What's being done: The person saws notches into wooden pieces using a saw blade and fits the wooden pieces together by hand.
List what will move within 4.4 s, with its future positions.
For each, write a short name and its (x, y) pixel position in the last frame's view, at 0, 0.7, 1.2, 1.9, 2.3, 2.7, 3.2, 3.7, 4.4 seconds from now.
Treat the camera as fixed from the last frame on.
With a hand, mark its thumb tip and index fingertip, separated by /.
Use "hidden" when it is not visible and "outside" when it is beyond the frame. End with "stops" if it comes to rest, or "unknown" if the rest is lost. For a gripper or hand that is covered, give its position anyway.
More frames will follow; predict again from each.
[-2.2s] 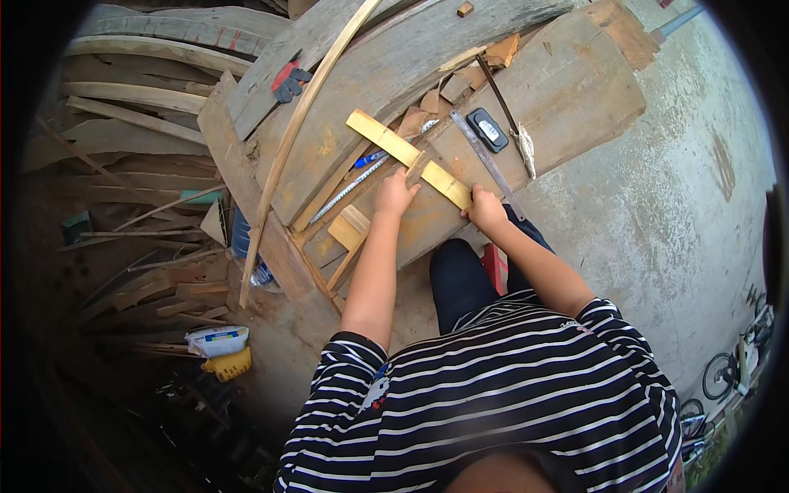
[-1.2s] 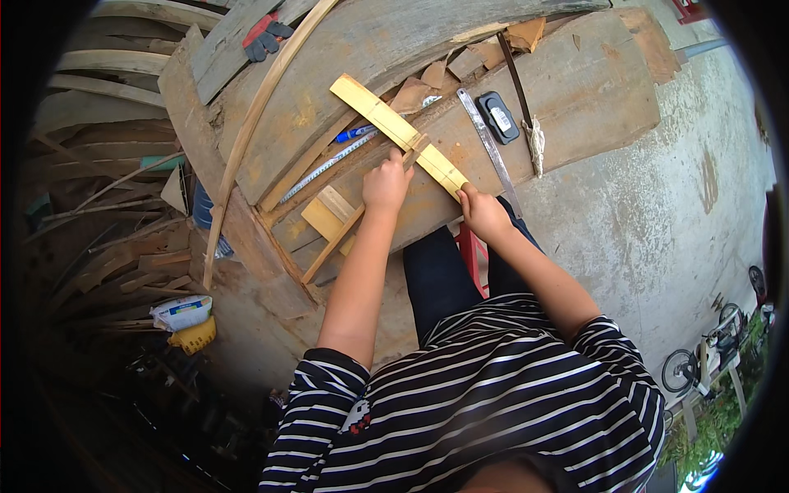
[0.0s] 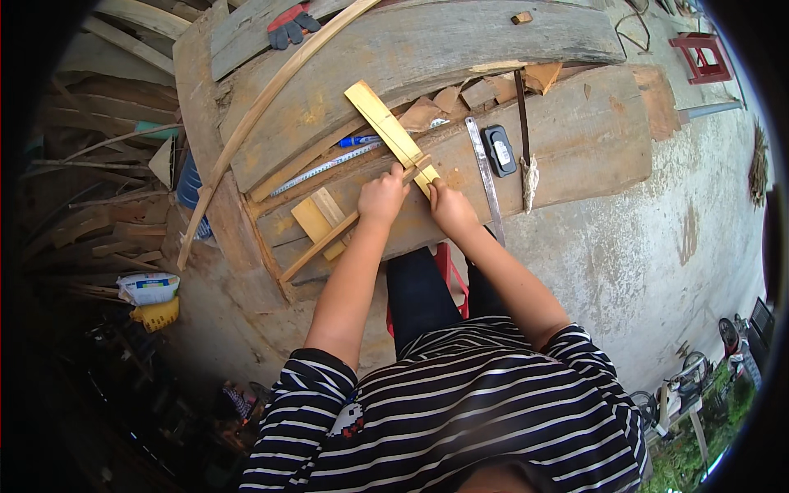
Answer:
hacksaw blade with black handle: (404, 150) (441, 199) (425, 179) (440, 194) (418, 165) (407, 153) (416, 164) (441, 196) (447, 198)
right hand: (435, 194)/(440, 198) (451, 214)/(455, 218) (443, 208)/(448, 211) (464, 231)/(467, 234) (446, 208)/(450, 210) (439, 198)/(442, 201) (443, 204)/(446, 207) (460, 227)/(463, 229) (479, 238)/(479, 240)

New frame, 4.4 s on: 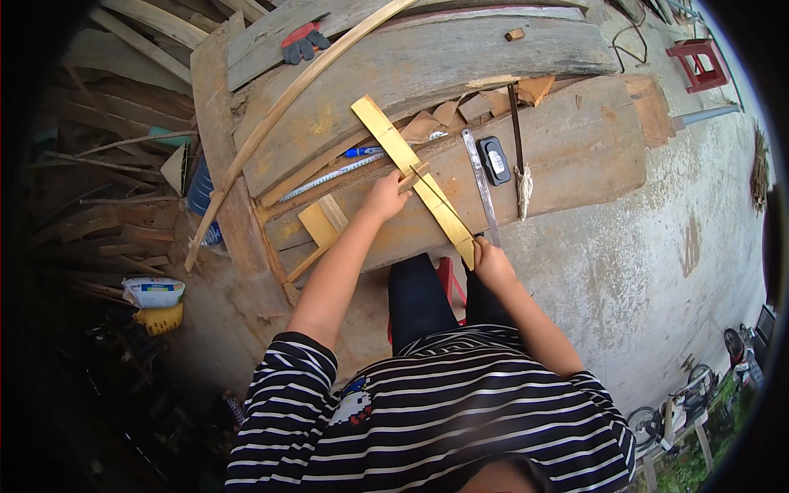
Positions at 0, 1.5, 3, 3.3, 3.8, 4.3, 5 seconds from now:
hacksaw blade with black handle: (446, 207) (422, 193) (422, 184) (438, 206) (444, 197) stops
right hand: (476, 245)/(477, 247) (440, 224)/(444, 230) (444, 219)/(448, 228) (460, 243)/(463, 251) (482, 241)/(485, 234) (475, 231)/(480, 224) (607, 438)/(579, 456)

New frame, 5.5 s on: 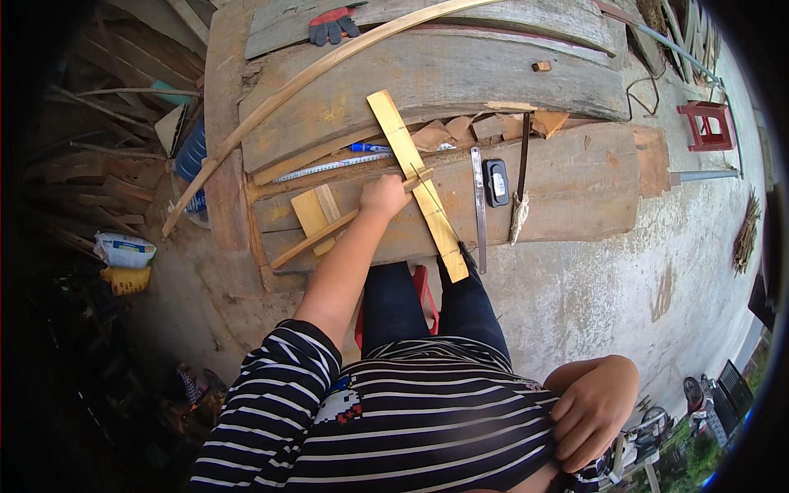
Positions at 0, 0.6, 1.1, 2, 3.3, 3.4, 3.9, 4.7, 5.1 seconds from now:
narrow brown wooden strip: (351, 214) (352, 215) (352, 216) (353, 215) (353, 210) (353, 210) (332, 220) (285, 225) (260, 228)
left hand: (408, 197)/(397, 189) (408, 198)/(396, 190) (407, 197)/(396, 189) (410, 194)/(400, 189) (408, 190)/(398, 183) (408, 190)/(398, 182) (414, 185)/(397, 177) stops
right hand: (584, 458)/(561, 465) (601, 459)/(574, 479) (589, 464)/(562, 469) (320, 334)/(332, 341) (460, 440)/(425, 389) (464, 452)/(429, 396) (453, 401)/(445, 398) outside/(431, 485) outside

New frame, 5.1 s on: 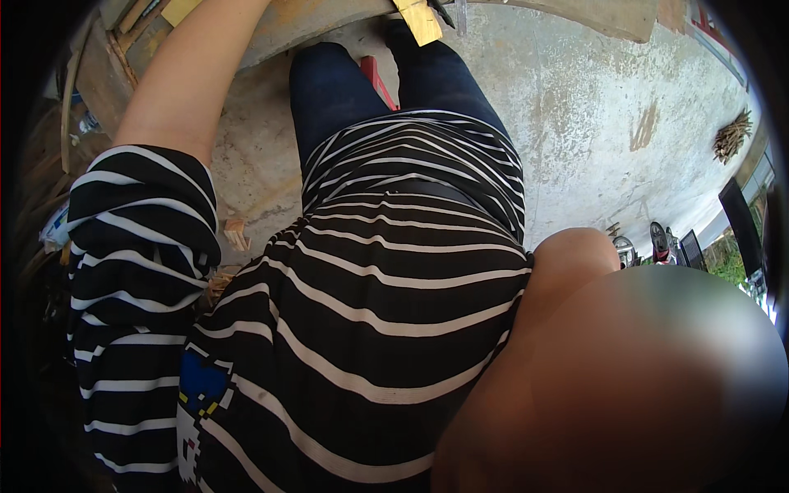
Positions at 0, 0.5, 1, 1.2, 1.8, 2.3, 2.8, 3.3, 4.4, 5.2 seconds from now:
hacksaw blade with black handle: (441, 12) (441, 12) (441, 12) (441, 12) (441, 12) (441, 12) (441, 12) outside outside hidden
narrow brown wooden strip: (127, 71) (131, 80) (189, 53) (222, 14) outside outside outside outside outside outside

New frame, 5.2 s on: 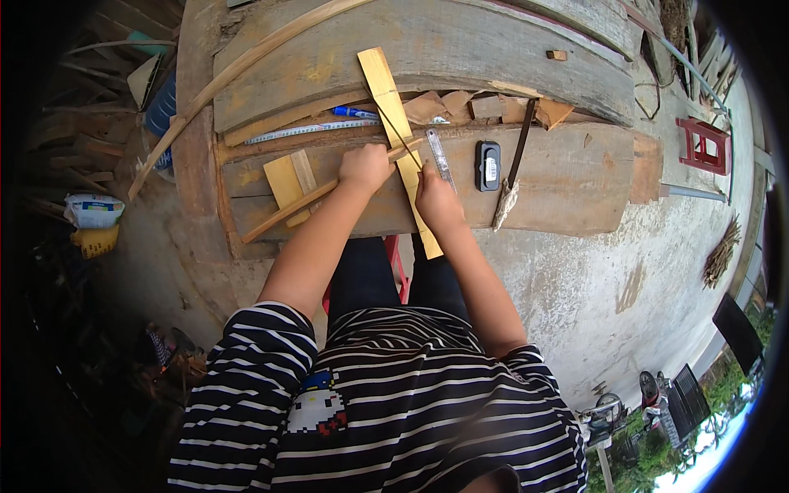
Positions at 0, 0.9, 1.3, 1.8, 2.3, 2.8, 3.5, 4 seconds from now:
hacksaw blade with black handle: (404, 144) (395, 129) (391, 124) (398, 133) (402, 144) (405, 152) (399, 136) (402, 139)

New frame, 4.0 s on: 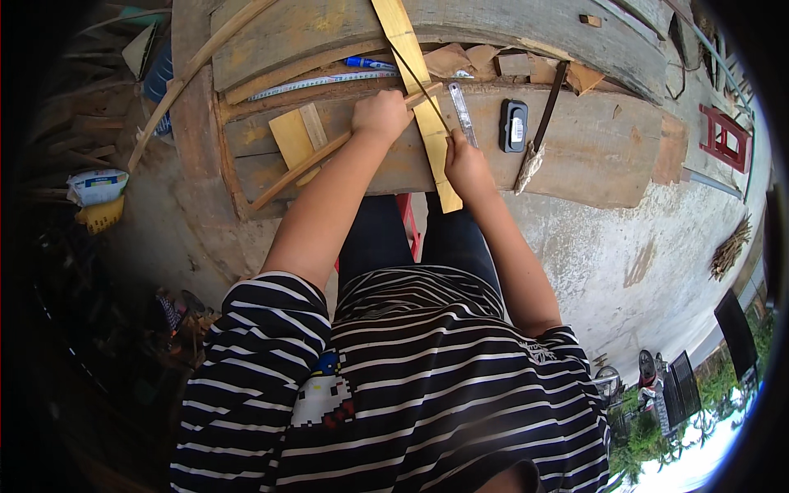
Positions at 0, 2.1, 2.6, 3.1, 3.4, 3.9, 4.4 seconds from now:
hacksaw blade with black handle: (424, 92) hidden (658, 384) (693, 170) (452, 67) (438, 115) (424, 107)

